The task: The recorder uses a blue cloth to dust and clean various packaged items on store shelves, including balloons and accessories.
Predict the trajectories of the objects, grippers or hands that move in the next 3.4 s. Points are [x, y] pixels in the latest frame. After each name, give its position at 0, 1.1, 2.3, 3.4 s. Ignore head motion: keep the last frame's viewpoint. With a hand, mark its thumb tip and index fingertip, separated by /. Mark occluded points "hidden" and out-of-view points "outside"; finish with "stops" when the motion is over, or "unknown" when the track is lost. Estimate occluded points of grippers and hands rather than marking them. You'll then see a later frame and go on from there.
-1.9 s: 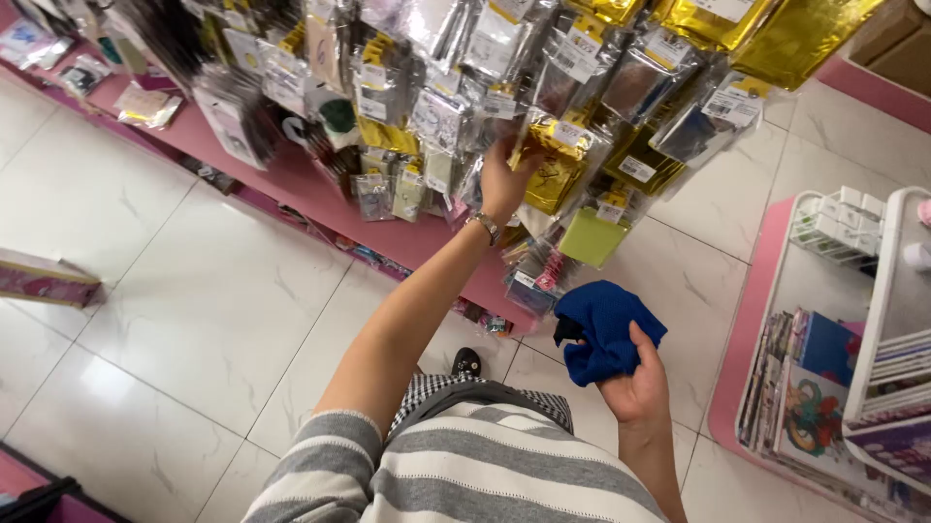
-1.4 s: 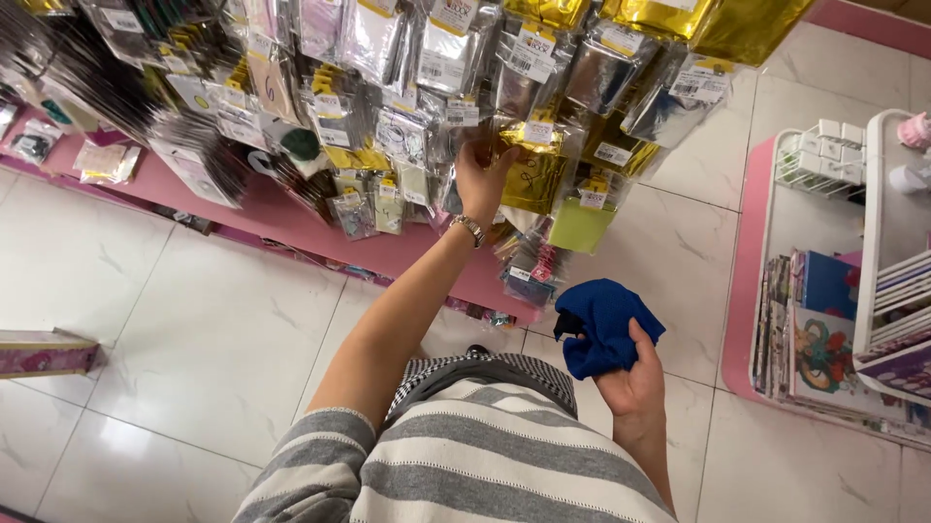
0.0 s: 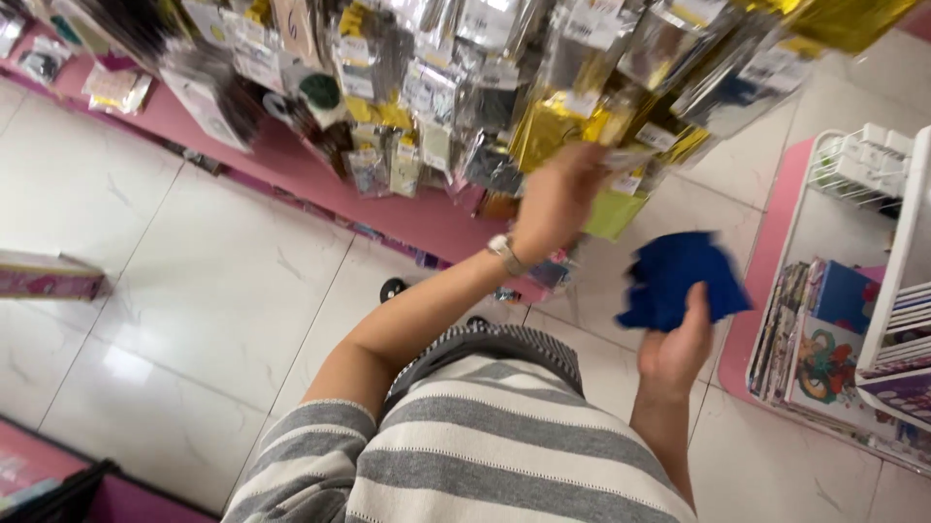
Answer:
blue cloth: [679, 280] [647, 251] [593, 291] [577, 283]
shiny gold foil balloon packet: [618, 160] [734, 189] [568, 198] [568, 129]
left hand: [598, 171]/[597, 151] [780, 306]/[813, 299] [555, 147]/[551, 162] [567, 98]/[538, 74]
right hand: [703, 287]/[693, 262] [749, 277]/[745, 254] [580, 296]/[584, 283] [571, 288]/[571, 279]

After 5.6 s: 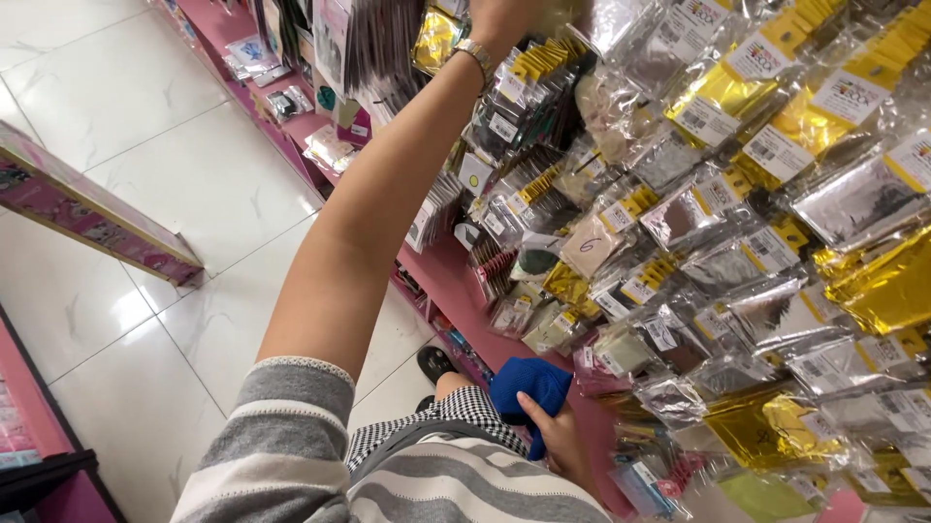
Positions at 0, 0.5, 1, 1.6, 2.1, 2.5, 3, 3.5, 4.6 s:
blue cloth: [528, 392] [515, 374] [566, 313] [451, 262] [550, 232] [522, 287] [527, 274] [522, 280] [497, 289]
pale yellow balloon packet: hidden [592, 13] [515, 157] [433, 192] [516, 265] [513, 203] [665, 103] [671, 103] [636, 117]
right hand: [523, 398]/[526, 386] [512, 377]/[514, 364] [588, 319]/[574, 310] [445, 288]/[444, 251] [523, 259]/[525, 228] [507, 286]/[519, 255] [524, 282]/[527, 262] [521, 283]/[521, 267] [497, 291]/[501, 275]

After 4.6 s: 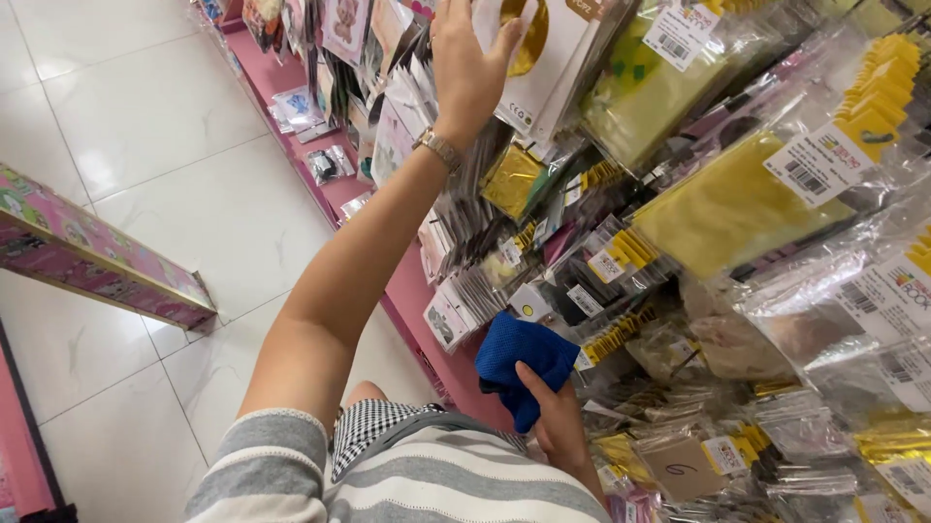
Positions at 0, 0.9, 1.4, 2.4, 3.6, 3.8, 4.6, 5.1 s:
blue cloth: [524, 365] [465, 332] [442, 319] [393, 310] [421, 235] [405, 250] [425, 267] [452, 244]
white number 9 foil balloon package: [535, 38] [519, 34] [472, 9] [384, 10] [260, 158] [315, 181] [426, 16] outside
left hand: [520, 21]/outside [523, 50]/[499, 24] [509, 43]/[473, 0] outside [298, 139]/[322, 141] [314, 147]/[333, 141] outside outside
right hand: [524, 369]/[529, 348] [464, 334]/[472, 319] [440, 318]/[452, 305] [393, 307]/[409, 301] [408, 246]/[428, 207] [355, 240]/[385, 216] [415, 266]/[437, 255] [442, 242]/[458, 234]

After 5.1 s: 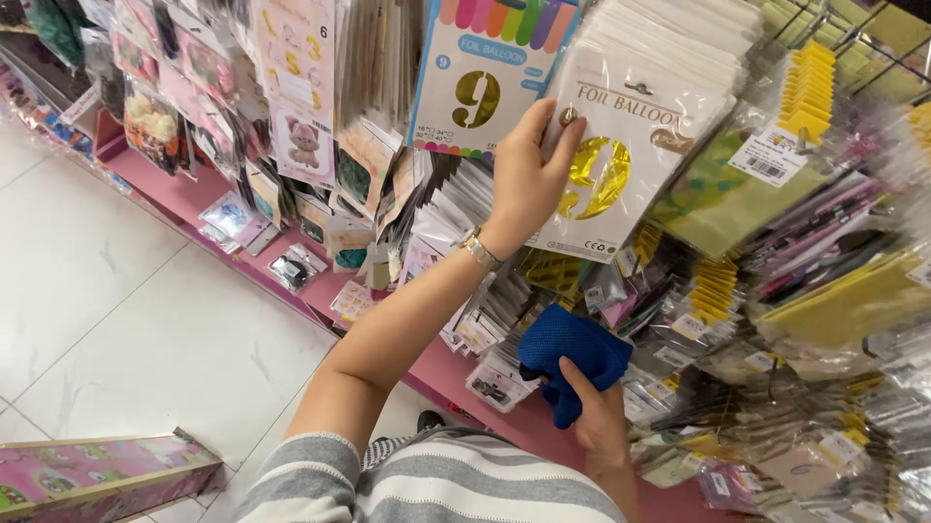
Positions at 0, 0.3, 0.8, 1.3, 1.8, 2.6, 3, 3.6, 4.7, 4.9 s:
blue cloth: [573, 359] [556, 342] [531, 333] [506, 349] [508, 368] [447, 324] [520, 334] [571, 339] [558, 354] [552, 354]
white number 9 foil balloon package: [604, 167] [652, 199] stops
blue rainbow-striped number 9 balloon package: [482, 78] [482, 78] [532, 90] [533, 109] [482, 146] [425, 220] [473, 309] [506, 316] [536, 133] [543, 117]
left hand: [578, 124]/[566, 108] [502, 95]/[470, 64] [491, 73]/[460, 60] [486, 56]/[490, 35] [402, 100]/[415, 71] [321, 181]/[338, 151] [414, 243]/[426, 227] [467, 247]/[475, 231] [506, 55]/[496, 45] [497, 77]/[481, 36]
right hand: [565, 362]/[569, 344] [550, 348]/[556, 327] [524, 338]/[528, 322] [499, 351]/[506, 337] [531, 376]/[531, 352] [445, 332]/[459, 302] [468, 335]/[495, 288] [584, 359]/[577, 296] [568, 362]/[576, 338] [562, 361]/[567, 337]

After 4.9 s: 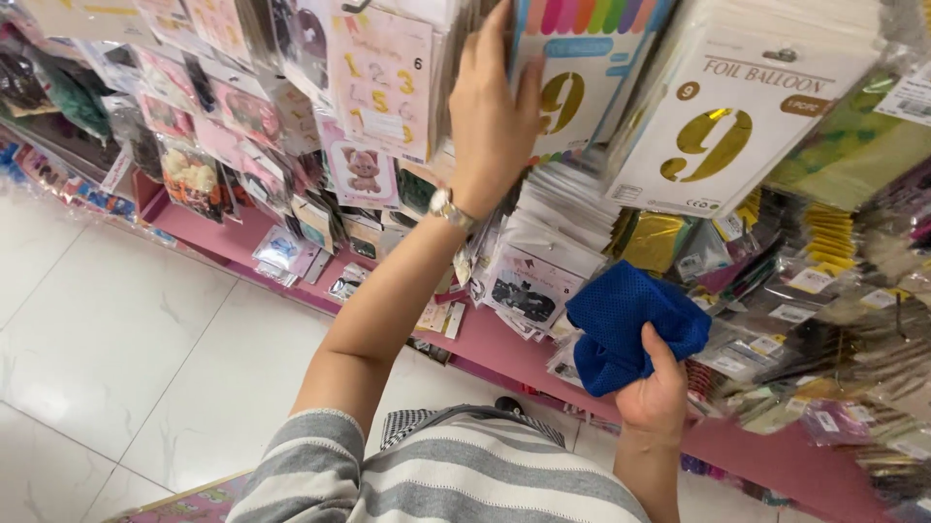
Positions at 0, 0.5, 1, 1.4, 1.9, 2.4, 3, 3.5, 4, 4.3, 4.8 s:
blue cloth: [634, 324] [609, 322] [573, 317] [550, 316] [353, 237] [440, 263] [493, 277] [522, 254] [500, 245] [483, 247] [432, 252]
blue rainbow-striped number 9 balloon package: [576, 80] [588, 55] stops
peach birthday packet with gold numbers: [381, 87] [409, 73] [396, 88] [372, 145] [334, 177] [353, 293] [435, 244] [440, 97] [453, 90] [412, 92] [412, 92]
pink birthday packet with black balloon picture: [301, 32] [301, 32] [301, 32] [301, 32] [301, 32] [301, 32] [301, 32] [301, 32] [301, 32] [301, 32] [320, 4]
left hand: [532, 54]/[507, 14] [390, 48]/[329, 19] [360, 36]/[362, 26] [316, 86]/[327, 60] [305, 223]/[321, 202] [287, 267]/[303, 256] [373, 202]/[376, 194] [407, 21]/outside [415, 22]/outside [325, 30]/outside [331, 19]/outside
right hand: [648, 329]/[646, 302] [622, 322]/[620, 301] [586, 316]/[582, 296] [563, 313]/[559, 292] [350, 288]/[327, 241] [440, 269]/[432, 244] [453, 288]/[457, 258] [514, 255]/[519, 235] [490, 249]/[489, 236] [478, 250]/[479, 237] [424, 255]/[429, 240]

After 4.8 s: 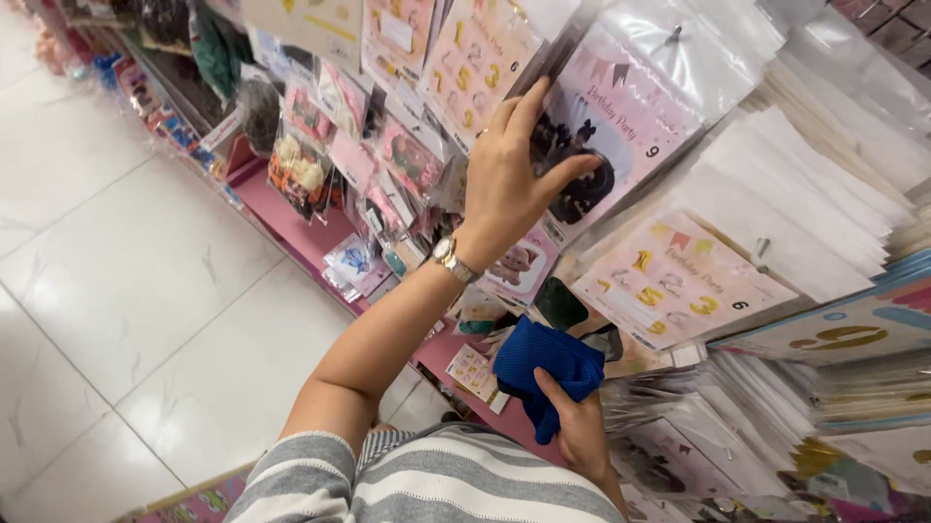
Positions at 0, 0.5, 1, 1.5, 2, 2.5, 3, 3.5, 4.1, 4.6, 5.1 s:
blue cloth: [547, 370] [510, 348] [574, 345] [473, 325] [420, 294] [487, 362] [499, 373] [489, 371] [483, 376] [498, 387] [443, 298]
pink birthday packet with black balloon picture: [594, 145] [649, 164] [494, 299] [429, 234] [461, 240] [599, 221] [624, 230] [618, 219] stops
small pink packet with cat picture: [515, 266] [515, 266] [515, 266] [515, 266] [515, 266] [515, 266] [515, 266] [515, 266] [526, 295] [495, 299] [448, 252]
left hand: [596, 162]/[544, 78] [629, 115]/[644, 107] [483, 249]/[497, 248] [405, 191]/[415, 180] [414, 226]/[432, 207] [581, 159]/[592, 86] [622, 162]/[649, 109] [507, 238]/[506, 225] [512, 274]/[498, 261] [491, 272]/[500, 274] [433, 248]/[451, 242]
right hand: [541, 373]/[545, 353] [508, 348]/[523, 334] [585, 358]/[573, 300] [479, 332]/[494, 306] [393, 313]/[412, 282] [478, 370]/[487, 361] [499, 379]/[496, 376] [489, 374]/[482, 375] [488, 382]/[480, 385] [507, 394]/[522, 383] [419, 319]/[440, 279]

